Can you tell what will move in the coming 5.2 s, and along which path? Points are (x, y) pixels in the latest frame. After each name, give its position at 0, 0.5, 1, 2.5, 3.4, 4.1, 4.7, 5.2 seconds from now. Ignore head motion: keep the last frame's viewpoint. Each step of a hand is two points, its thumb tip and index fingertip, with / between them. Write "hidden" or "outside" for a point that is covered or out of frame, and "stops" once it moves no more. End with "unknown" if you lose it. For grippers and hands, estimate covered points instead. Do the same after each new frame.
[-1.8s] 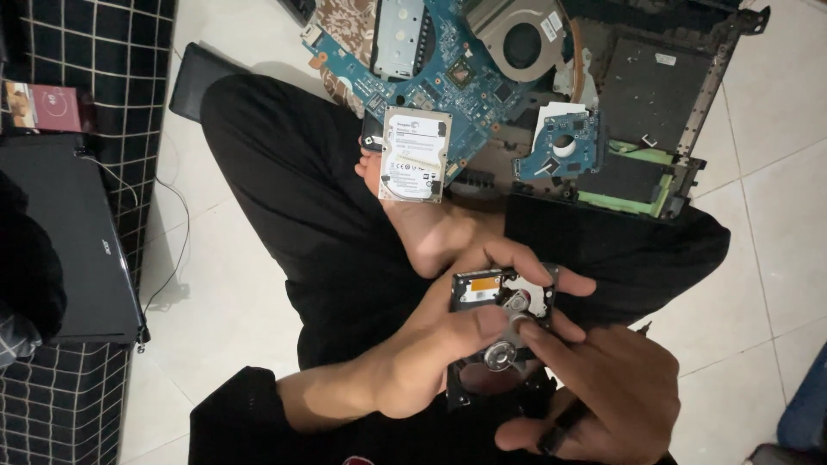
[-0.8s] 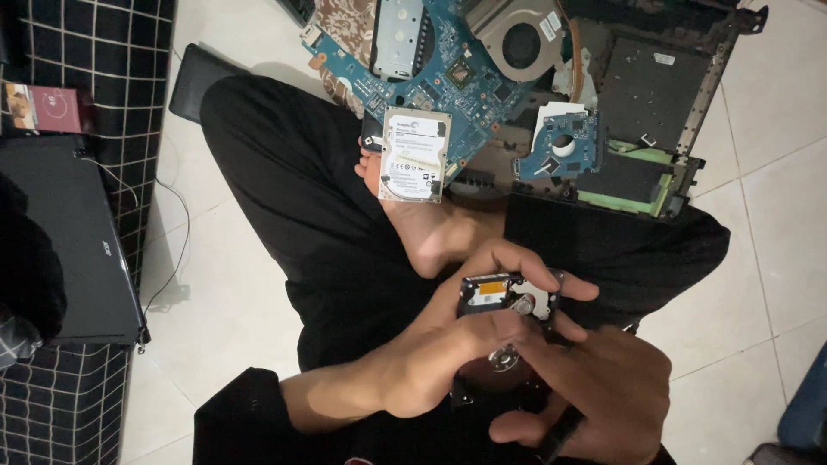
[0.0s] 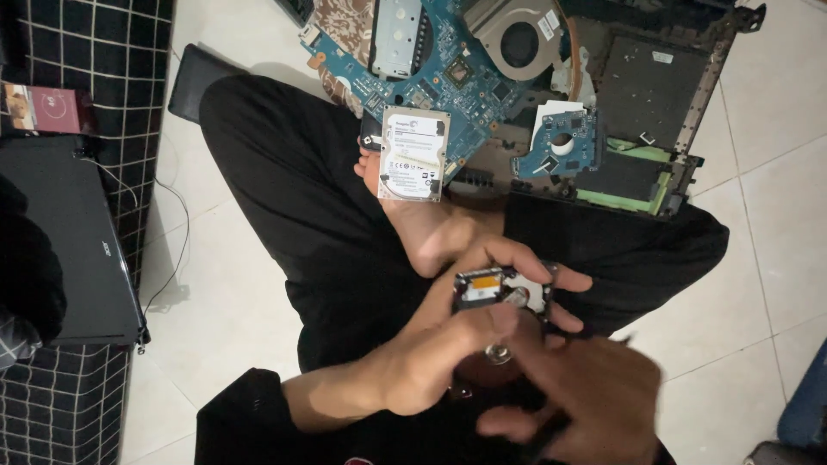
opened hard drive with exposed platter: (500, 333) (499, 328) (495, 326) (489, 330) (482, 325) stops
black precision screwdriver: (571, 406) (573, 419) (617, 411) (592, 416) (587, 423) (595, 412) (587, 418) (577, 412)
left hand: (503, 317)/(543, 273) (505, 314)/(544, 274) (504, 305)/(542, 273) (501, 304)/(540, 281) (494, 296)/(526, 267) stops
right hand: (475, 428)/(497, 340) (471, 433)/(495, 340) (531, 432)/(535, 424) (494, 416)/(520, 348) (516, 428)/(546, 374) (533, 449)/(571, 464) (502, 424)/(518, 342) (499, 410)/(514, 327)

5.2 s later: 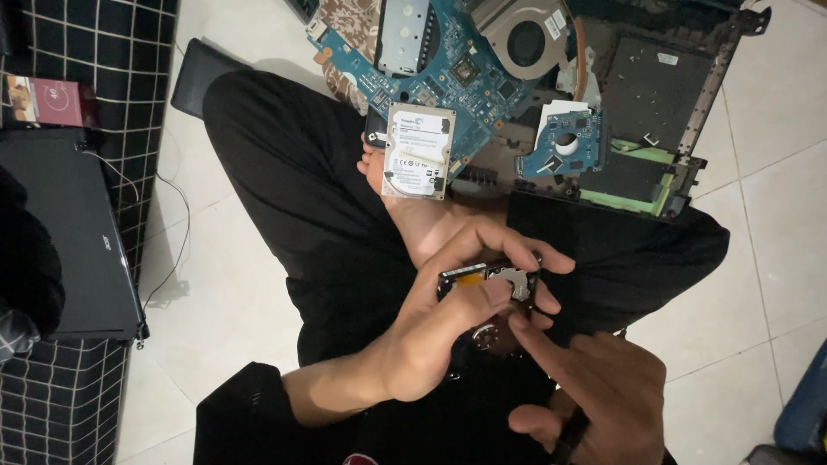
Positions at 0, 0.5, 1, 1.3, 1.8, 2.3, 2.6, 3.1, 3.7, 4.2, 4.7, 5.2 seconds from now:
left hand: (498, 289)/(531, 264) (495, 305)/(522, 258) (490, 295)/(521, 258) (495, 302)/(526, 266) (494, 301)/(525, 265) (489, 299)/(523, 260) (495, 304)/(527, 267) (491, 309)/(528, 270) (508, 308)/(517, 259) (503, 306)/(519, 258) stops
right hand: (503, 409)/(518, 326) (502, 423)/(516, 348) (500, 432)/(510, 359) (505, 415)/(516, 340) (507, 416)/(515, 335) (503, 430)/(516, 347) (508, 419)/(514, 337) (507, 415)/(516, 337) (500, 435)/(507, 352) (502, 441)/(507, 362) (514, 421)/(515, 350) (495, 443)/(491, 368)

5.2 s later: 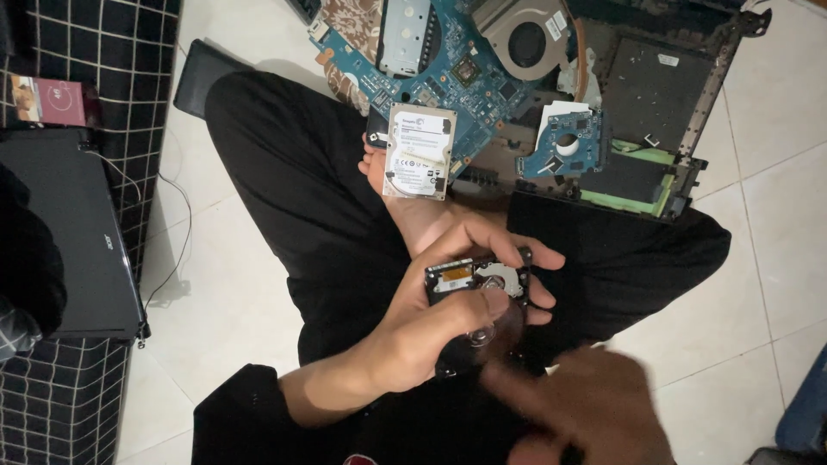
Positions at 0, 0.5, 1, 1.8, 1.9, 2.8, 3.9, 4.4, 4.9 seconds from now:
black precision screwdriver: (581, 424) (588, 421) (601, 416) (592, 414) (595, 414) (593, 429) (563, 431) (554, 430) (563, 431)
left hand: (498, 304)/(515, 262) (487, 303)/(512, 261) (506, 319)/(513, 262) (501, 306)/(512, 258) stops
right hand: (494, 444)/(489, 370) (538, 444)/(497, 378) (515, 431)/(531, 338) (523, 445)/(504, 416) (530, 446)/(505, 384) (516, 438)/(515, 353) (494, 419)/(480, 367) (500, 417)/(471, 366) (486, 421)/(483, 366)

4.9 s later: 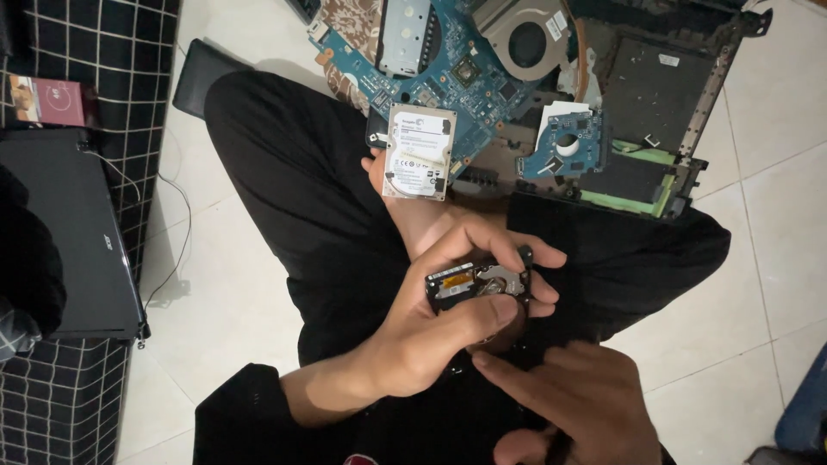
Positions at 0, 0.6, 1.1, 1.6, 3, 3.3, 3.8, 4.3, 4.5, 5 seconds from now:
black precision screwdriver: (565, 431) (560, 436) (576, 430) (582, 414) (602, 414) (604, 417) (553, 436) (544, 432) (551, 435) (585, 431)
left hand: (503, 308)/(516, 266) (486, 296)/(521, 272) (442, 246)/(507, 267) (444, 247)/(510, 269) (464, 353)/(519, 287) (451, 347)/(513, 274) (463, 316)/(519, 276) (471, 311)/(523, 276) stops
right hand: (487, 421)/(484, 366) (498, 413)/(472, 368) (498, 447)/(489, 367) (514, 428)/(502, 335) (525, 439)/(523, 345) (522, 435)/(519, 358) (488, 422)/(467, 370) (467, 444)/(467, 356) (483, 430)/(470, 365) (504, 422)/(499, 369)

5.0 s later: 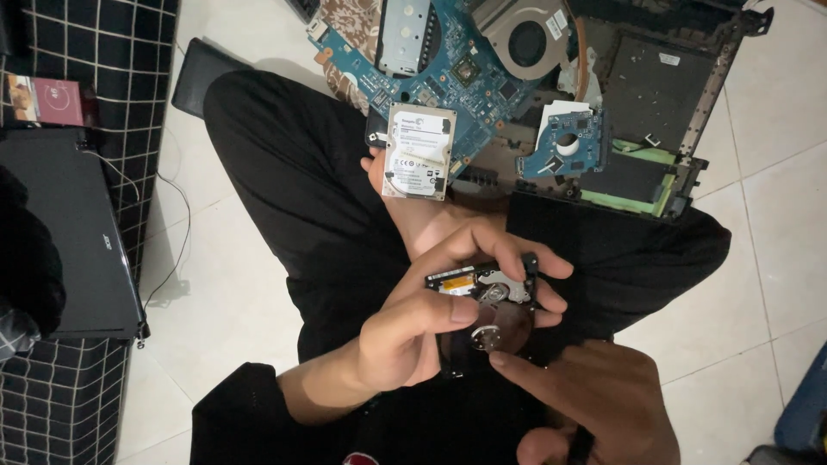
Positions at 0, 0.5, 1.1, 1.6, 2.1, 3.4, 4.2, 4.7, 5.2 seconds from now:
black precision screwdriver: (584, 431) (558, 432) (600, 417) (603, 412) (601, 415) (576, 430) stops
left hand: (467, 311)/(519, 274) (473, 313)/(523, 279) (485, 315)/(516, 275) (502, 318)/(519, 264) (487, 310)/(518, 261) stops
right hand: (503, 423)/(499, 370) (483, 426)/(476, 363) (518, 441)/(511, 366) (530, 432)/(524, 341) (530, 435)/(517, 357) (492, 434)/(486, 367) (497, 427)/(490, 368) (495, 437)/(491, 372) (488, 432)/(487, 369)

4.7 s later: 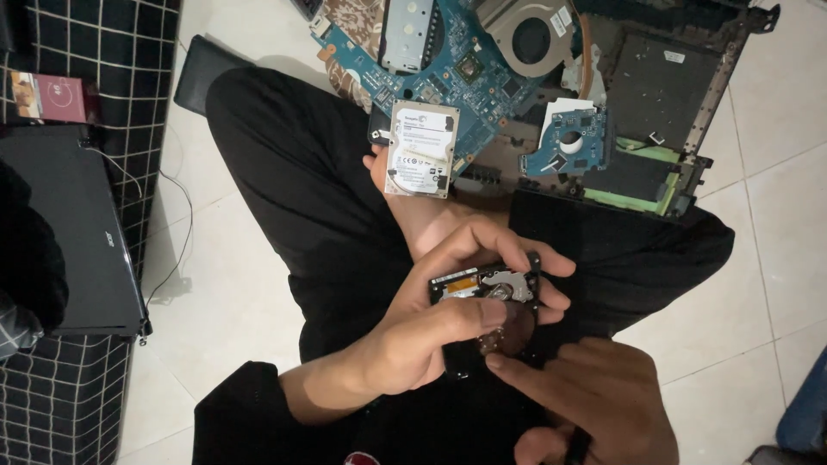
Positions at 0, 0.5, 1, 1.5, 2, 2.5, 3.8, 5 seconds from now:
opened hard drive with exposed platter: (486, 319) (486, 319) (488, 319) (493, 317) (497, 316) (504, 310) (554, 444) outside
black precision screwdriver: (581, 431) (577, 431) (578, 431) (597, 413) (584, 413) (583, 419) (683, 377) outside
left hand: (496, 313)/(524, 268) (496, 311)/(525, 266) (497, 313)/(526, 267) (487, 294)/(529, 263) (483, 290)/(525, 264) (465, 265)/(507, 241) outside/(631, 395) outside
right hand: (499, 439)/(495, 372) (492, 434)/(491, 370) (490, 439)/(488, 370) (508, 426)/(516, 339) (504, 410)/(507, 329) (506, 427)/(509, 332) (605, 392)/(629, 403) (549, 450)/outside

